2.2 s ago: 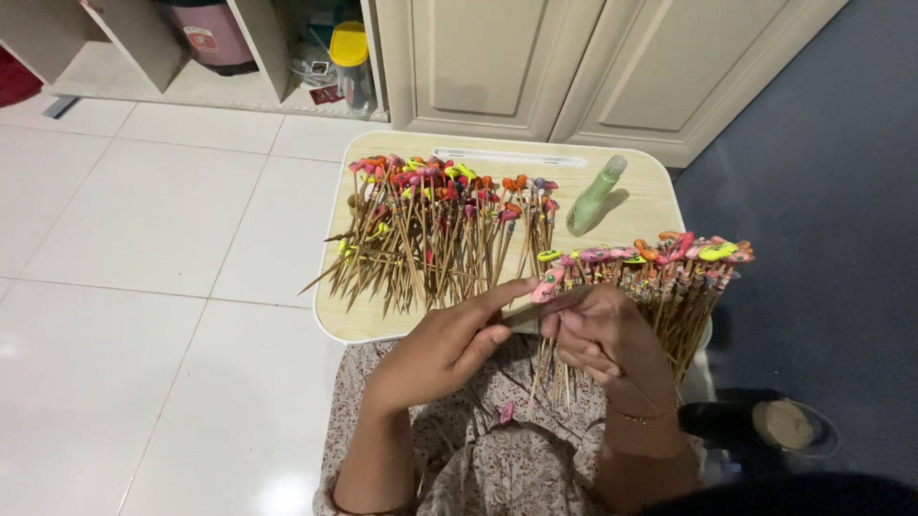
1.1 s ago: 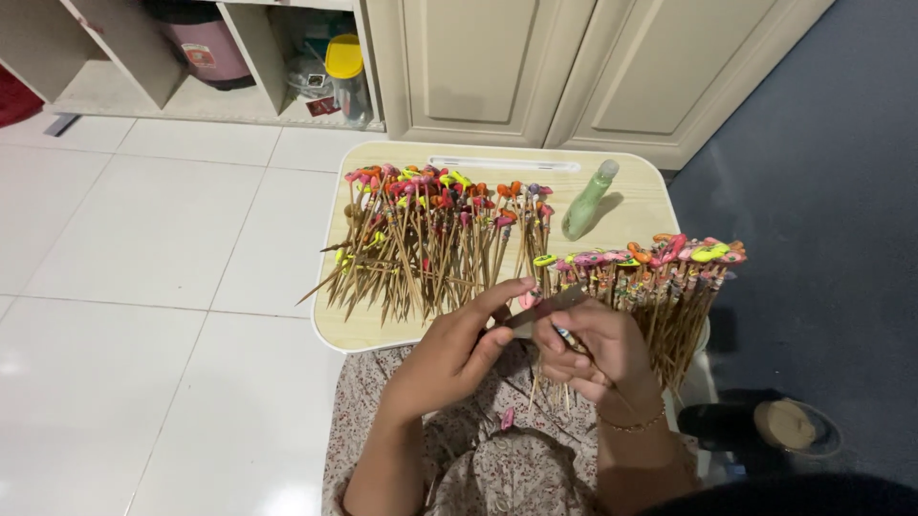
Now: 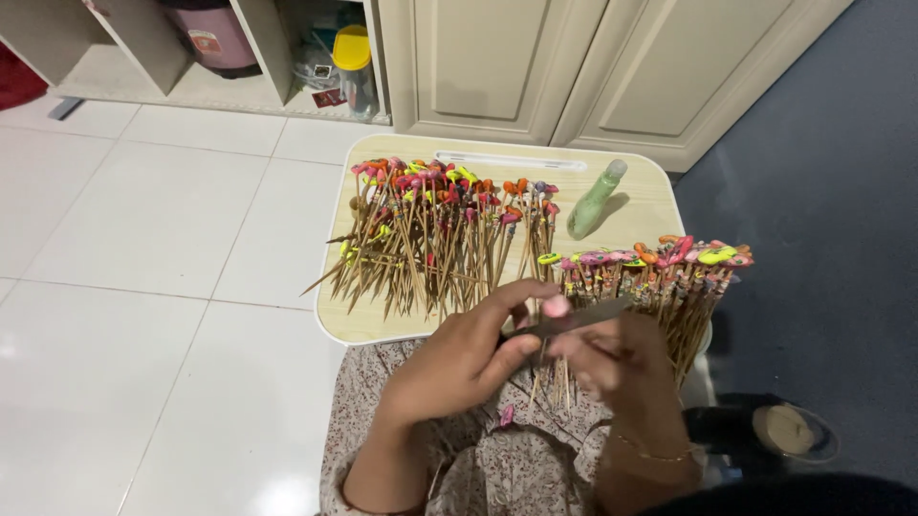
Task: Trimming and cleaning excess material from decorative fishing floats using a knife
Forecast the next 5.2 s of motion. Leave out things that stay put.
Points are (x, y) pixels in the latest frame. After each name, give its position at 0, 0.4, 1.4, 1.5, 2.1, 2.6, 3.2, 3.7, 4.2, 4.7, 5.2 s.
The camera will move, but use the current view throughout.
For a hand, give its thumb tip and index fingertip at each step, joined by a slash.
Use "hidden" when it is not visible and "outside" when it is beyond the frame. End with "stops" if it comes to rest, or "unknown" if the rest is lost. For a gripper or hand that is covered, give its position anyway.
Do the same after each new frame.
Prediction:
red-handled knife: (536, 330) (522, 325) (493, 256) (509, 254) (527, 275) (527, 274) (529, 280) (524, 282) (529, 281) (481, 271) (468, 260)
pink-headed fishing float: (555, 305) (555, 290) (559, 223) (549, 220) (542, 234) (542, 235) (547, 241) (542, 244) (548, 244) (530, 246) (515, 248)
left hand: (531, 335)/(547, 287) (513, 332)/(522, 271) (502, 259)/(509, 234) (535, 258)/(516, 241) (535, 270)/(534, 245) (533, 272)/(534, 252) (538, 282)/(539, 256) (531, 282)/(532, 260) (537, 280)/(537, 261) (517, 264)/(517, 250) (508, 264)/(506, 260)
right hand: (566, 351)/(557, 343) (573, 325)/(553, 335) (567, 249)/(552, 245) (560, 247)/(549, 242) (550, 275)/(535, 266) (551, 278)/(539, 262) (549, 282)/(543, 322) (549, 288)/(541, 328) (552, 284)/(545, 327) (535, 278)/(527, 258) (525, 273)/(518, 289)

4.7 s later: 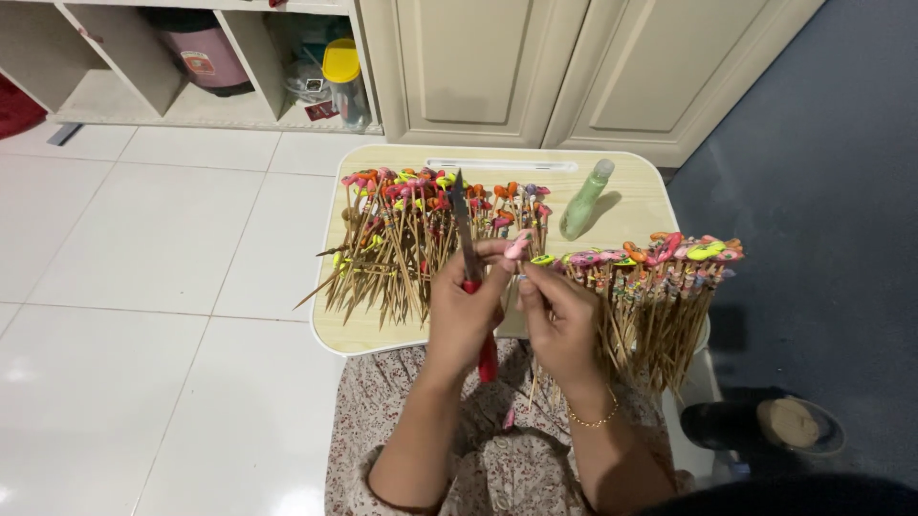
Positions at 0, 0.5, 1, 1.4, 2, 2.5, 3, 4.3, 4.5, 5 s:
red-handled knife: (470, 272) (457, 262) (474, 260) (472, 262) (468, 262) (464, 259) (478, 259) (458, 260) stops
pink-headed fishing float: (518, 247) (503, 248) (512, 245) (512, 246) (505, 247) (499, 252) (513, 239) (536, 217) stops
left hand: (505, 265)/(505, 250) (496, 265)/(495, 261) (507, 260)/(507, 256) (510, 265)/(509, 259) (499, 268)/(499, 262) (492, 267)/(492, 260) (505, 255)/(506, 250) (479, 245)/(478, 234) stops
right hand: (524, 278)/(515, 258) (514, 273)/(508, 289) (525, 272)/(525, 301) (522, 271)/(524, 308) (519, 272)/(522, 303) (513, 277)/(520, 307) (527, 267)/(520, 301) (546, 254)/(530, 292) (545, 255)/(528, 294) (549, 260)/(527, 270)

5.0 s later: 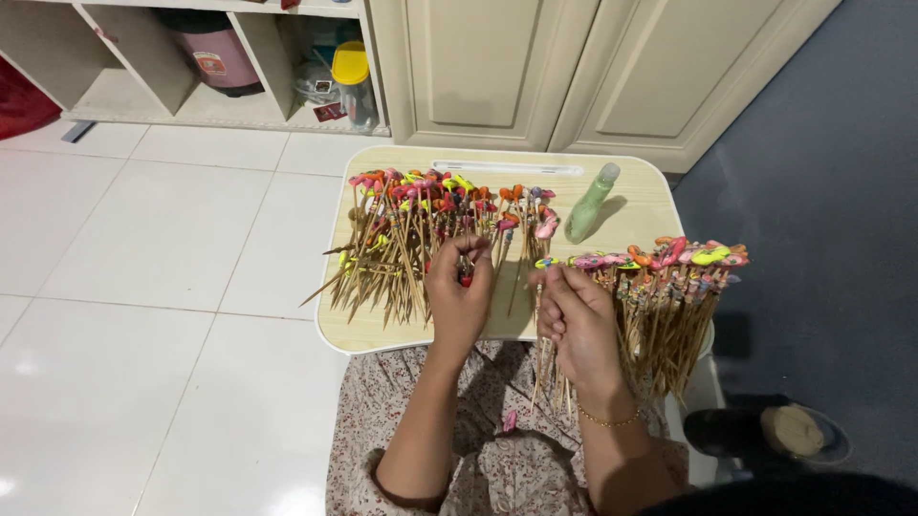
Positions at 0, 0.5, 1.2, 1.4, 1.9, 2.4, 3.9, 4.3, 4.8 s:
red-handled knife: (465, 268) (514, 271) (482, 267) (473, 265) (448, 262) (441, 261) (442, 266) (480, 293) (510, 319)
pink-headed fishing float: (548, 225) (575, 268) (546, 277) (545, 279) hidden hidden hidden hidden hidden
orange-headed fishing float: (506, 193) (506, 193) (506, 193) (506, 193) (506, 193) (506, 193) (515, 206) (534, 245) (531, 279)
left hand: (484, 252)/(485, 242) (534, 265)/(531, 254) (499, 262)/(495, 252) (492, 260)/(487, 251) (463, 253)/(457, 242) (455, 251)/(450, 242) (451, 258)/(451, 237) (472, 293)/(478, 258) (502, 322)/(510, 281)
right hand: (555, 267)/(533, 277) (579, 306)/(579, 298) (534, 309)/(543, 309) (530, 307)/(545, 307) (485, 260)/(492, 264) (486, 253)/(493, 257) (539, 268)/(516, 248) (555, 283)/(524, 279) (558, 312)/(538, 320)

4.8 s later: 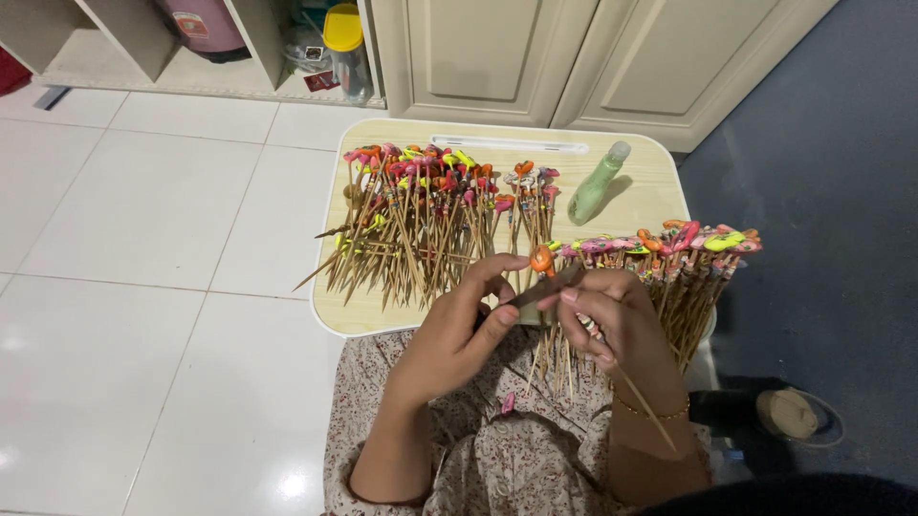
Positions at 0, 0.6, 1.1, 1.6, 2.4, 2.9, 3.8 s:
red-handled knife: (521, 301) (522, 301) (533, 296) (517, 303) (520, 313) (532, 303) (525, 323)
orange-headed fishing float: (542, 259) (532, 272) (518, 280) (543, 271) (539, 291) (506, 300) (547, 296)
left hand: (513, 304)/(520, 261) (513, 305)/(514, 264) (519, 304)/(509, 274) (500, 316)/(527, 268) (510, 321)/(537, 271) (518, 311)/(515, 273) (517, 327)/(543, 281)
right hand: (569, 294)/(547, 301) (558, 313)/(538, 328) (547, 319)/(528, 316) (569, 300)/(548, 325) (568, 308)/(545, 337) (533, 323)/(522, 344) (560, 329)/(548, 341)

